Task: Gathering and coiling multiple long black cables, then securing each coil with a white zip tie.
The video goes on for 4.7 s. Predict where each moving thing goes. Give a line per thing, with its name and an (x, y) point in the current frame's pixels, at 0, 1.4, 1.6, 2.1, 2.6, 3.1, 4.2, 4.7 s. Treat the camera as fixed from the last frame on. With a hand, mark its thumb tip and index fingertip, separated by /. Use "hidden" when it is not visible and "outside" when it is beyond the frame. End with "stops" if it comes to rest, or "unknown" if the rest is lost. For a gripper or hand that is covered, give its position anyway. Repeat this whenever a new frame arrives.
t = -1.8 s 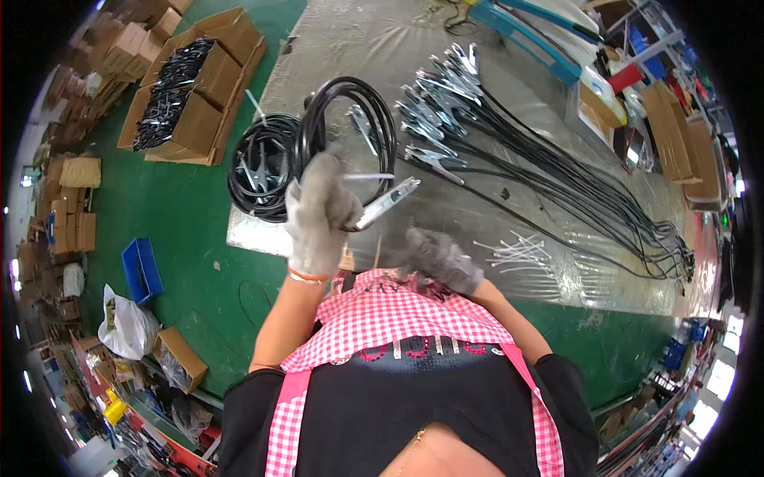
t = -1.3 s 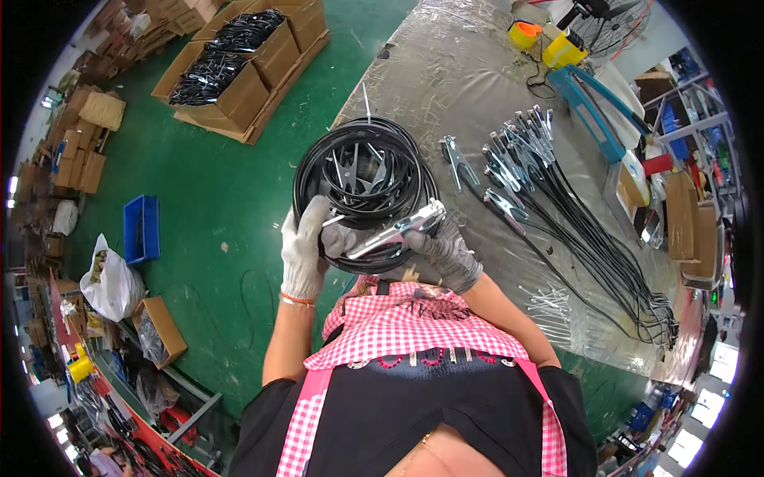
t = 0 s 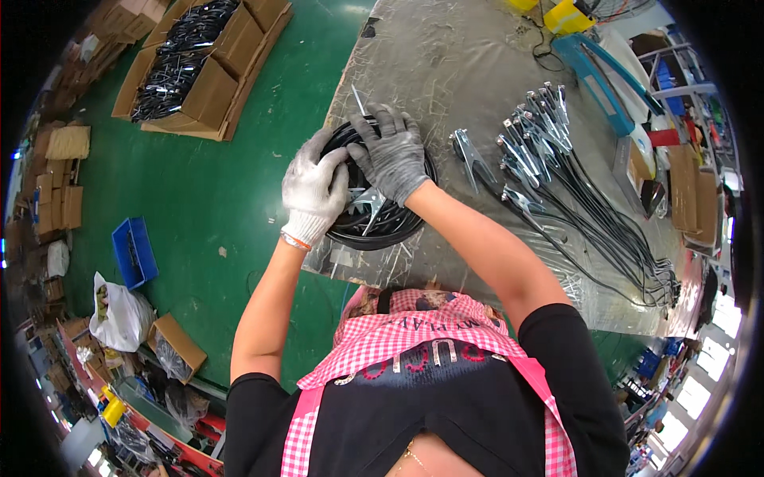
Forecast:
black cable with metal clamp: (549, 238) (549, 238) (548, 238) (602, 281) (605, 281) (547, 192) (559, 287) (556, 283)
left hand: (341, 165)/(344, 149) (284, 187)/(281, 178) (326, 277)/(324, 267) (537, 245)/(536, 238) (474, 123)/(447, 136) (605, 163)/(581, 177) (555, 270)/(542, 285) (556, 285)/(542, 295)
right hand: (353, 150)/(359, 118) (431, 171)/(437, 146) (480, 200)/(488, 182) (510, 244)/(513, 237) (573, 260)/(570, 250) (584, 253)/(583, 241) (557, 291)/(569, 274) (562, 281)/(564, 274)

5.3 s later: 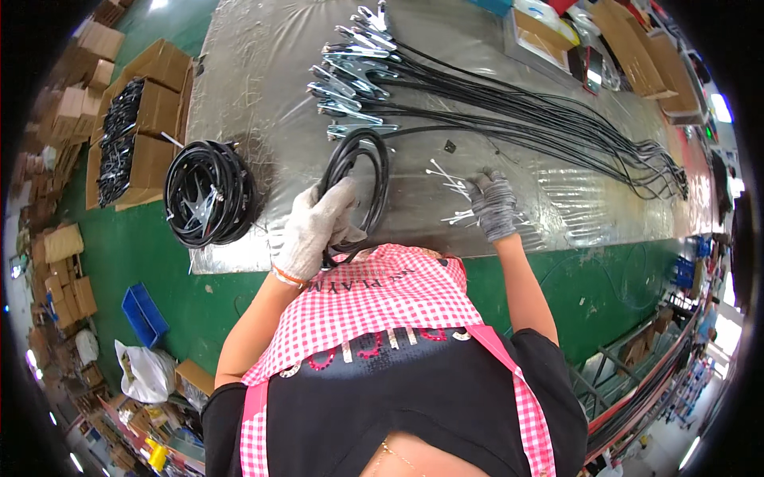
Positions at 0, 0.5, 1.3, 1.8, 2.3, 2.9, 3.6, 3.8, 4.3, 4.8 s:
black cable with metal clamp: (356, 193) (366, 192) (367, 192) (367, 191) (366, 192) (367, 198) (367, 203) (364, 207) (323, 191) (341, 207)
white zip tie: (454, 181) (370, 191) (378, 181) (380, 183) (379, 178) (377, 179) (381, 178) (359, 173) (306, 165) (277, 192)
left hand: (349, 187)/(348, 207) (370, 204)/(375, 199) (373, 202)/(373, 176) (374, 199)/(373, 173) (374, 201)/(374, 175) (377, 205)/(375, 175) (377, 209)/(379, 182) (377, 211)/(382, 192) (312, 179)/(308, 163) (346, 200)/(343, 180)
right hand: (465, 187)/(469, 178) (398, 206)/(393, 201) (387, 190)/(390, 148) (389, 193)/(389, 157) (383, 189)/(389, 151) (385, 190)/(382, 154) (377, 186)/(381, 160) (371, 183)/(375, 172) (364, 188)/(373, 175) (348, 194)/(347, 186)

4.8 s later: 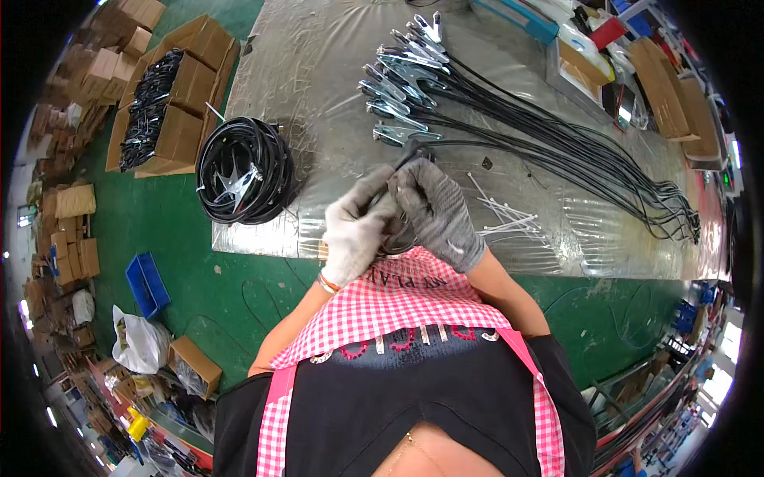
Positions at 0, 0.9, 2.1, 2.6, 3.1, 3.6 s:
black cable with metal clamp: (400, 200) (288, 120) (225, 173) (236, 172) (245, 172) (245, 172)
black cable with metal clamp: hidden hidden hidden hidden (532, 151) (517, 161)
black cable with metal clamp: hidden hidden hidden hidden (528, 147) (510, 156)
pair of black cables with clamps: hidden hidden hidden hidden (533, 148) (518, 159)
white zip tie: (329, 177) (262, 230) hidden hidden hidden hidden
left hand: (393, 197)/(391, 177) (240, 187)/(251, 211) (208, 167)/(202, 151) (241, 152)/(228, 129) (274, 148)/(263, 121) (353, 120)/(350, 96)
right hand: (398, 191)/(398, 184) (370, 224)/(372, 223) (261, 134)/(260, 104) (260, 162)/(262, 128) (440, 128)/(448, 118) (437, 137)/(434, 132)

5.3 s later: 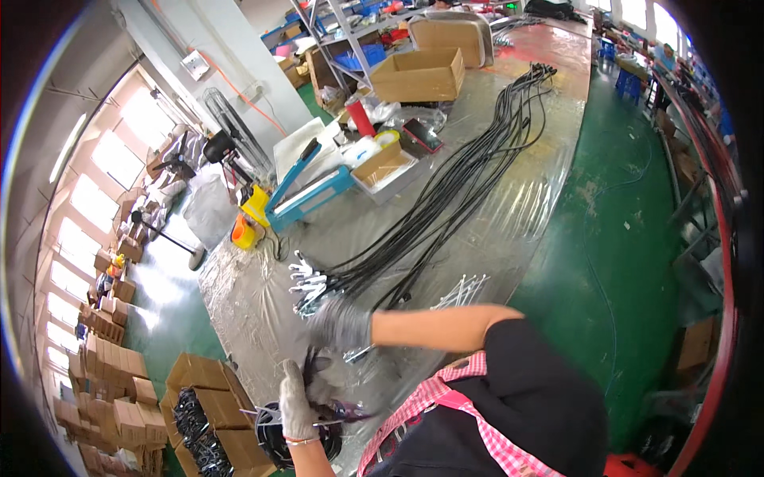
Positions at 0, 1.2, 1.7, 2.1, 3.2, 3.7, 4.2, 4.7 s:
black cable with metal clamp: (328, 370) (344, 371) (360, 377) (358, 381) (365, 373) (363, 376) stops
white zip tie: hidden hidden (417, 316) (371, 361) (369, 367) (361, 369) (366, 364) hidden
left hand: (292, 362)/(312, 370) (330, 375)/(338, 371) (352, 373)/(363, 385) (355, 371)/(369, 383) (372, 375)/(362, 367) (376, 377)/(363, 365) (378, 378)/(362, 359) (376, 376)/(361, 358)
right hand: (325, 335)/(324, 331) (351, 376)/(345, 365) (415, 327)/(410, 316) (380, 366)/(373, 357) (378, 362)/(370, 356) (368, 368)/(347, 349) (368, 362)/(354, 347) (361, 363)/(362, 359)

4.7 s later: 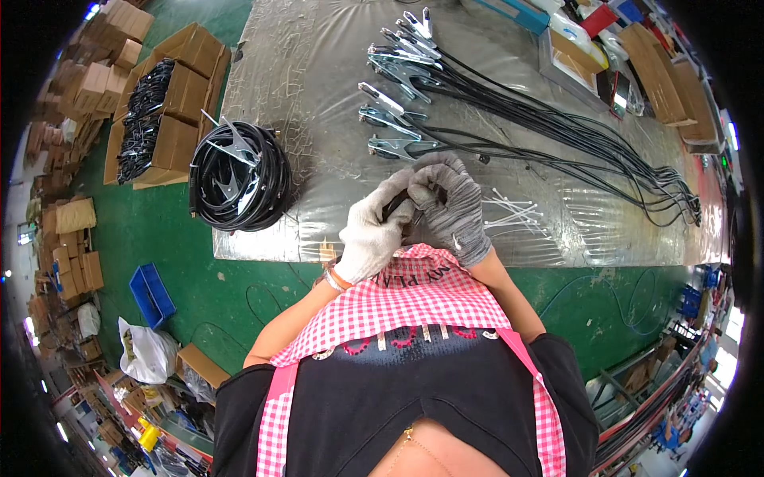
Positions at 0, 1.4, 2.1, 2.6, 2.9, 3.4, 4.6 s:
black cable with metal clamp: (399, 205) (212, 204) (215, 178) (224, 176) (236, 174) stops
black cable with metal clamp: (519, 155) (519, 155) (519, 155) (519, 155) (519, 155) (502, 131) (310, 125)
white zip tie: hidden (178, 244) (219, 160) hidden hidden hidden hidden
left hand: (409, 207)/(414, 172) (159, 220)/(191, 217) (201, 140)/(203, 146) (205, 139)/(209, 129) (202, 203)/(197, 199) (312, 188)/(307, 177) (205, 115)/(240, 122)
right hand: (416, 181)/(420, 177) (258, 233)/(260, 211) (245, 147)/(258, 124) (246, 153)/(242, 122) (369, 147)/(373, 131) (444, 106)/(447, 100) (528, 161)/(530, 160)

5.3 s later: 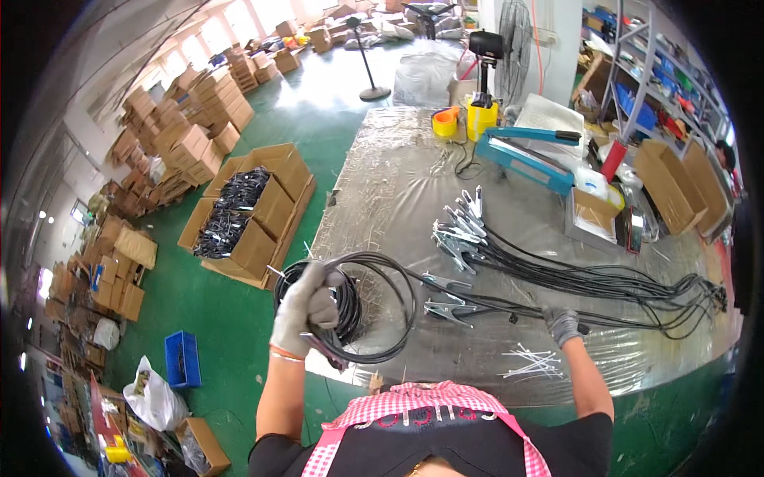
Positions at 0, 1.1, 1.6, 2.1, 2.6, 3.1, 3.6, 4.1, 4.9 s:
black cable with metal clamp: (364, 304) (454, 343) (442, 339) (439, 336) (442, 340) (438, 352) (443, 337) (436, 337) (279, 301)
white zip tie: hidden hidden (509, 332) (450, 347) (445, 341) (449, 341) (453, 341) (430, 331) hidden
left hand: (326, 263)/(350, 279) (437, 334)/(432, 351) (428, 329)/(425, 346) (442, 345)/(442, 357) (446, 352)/(449, 339) (442, 356)/(444, 346) (445, 343)/(448, 321) (414, 302)/(436, 317) (262, 284)/(273, 288)
right hand: (546, 320)/(544, 313) (529, 357)/(533, 353) (514, 338)/(516, 333) (470, 338)/(466, 336) (455, 348)/(454, 333) (448, 341)/(452, 330) (460, 343)/(462, 342) (453, 335)/(450, 337) (327, 318)/(336, 322)

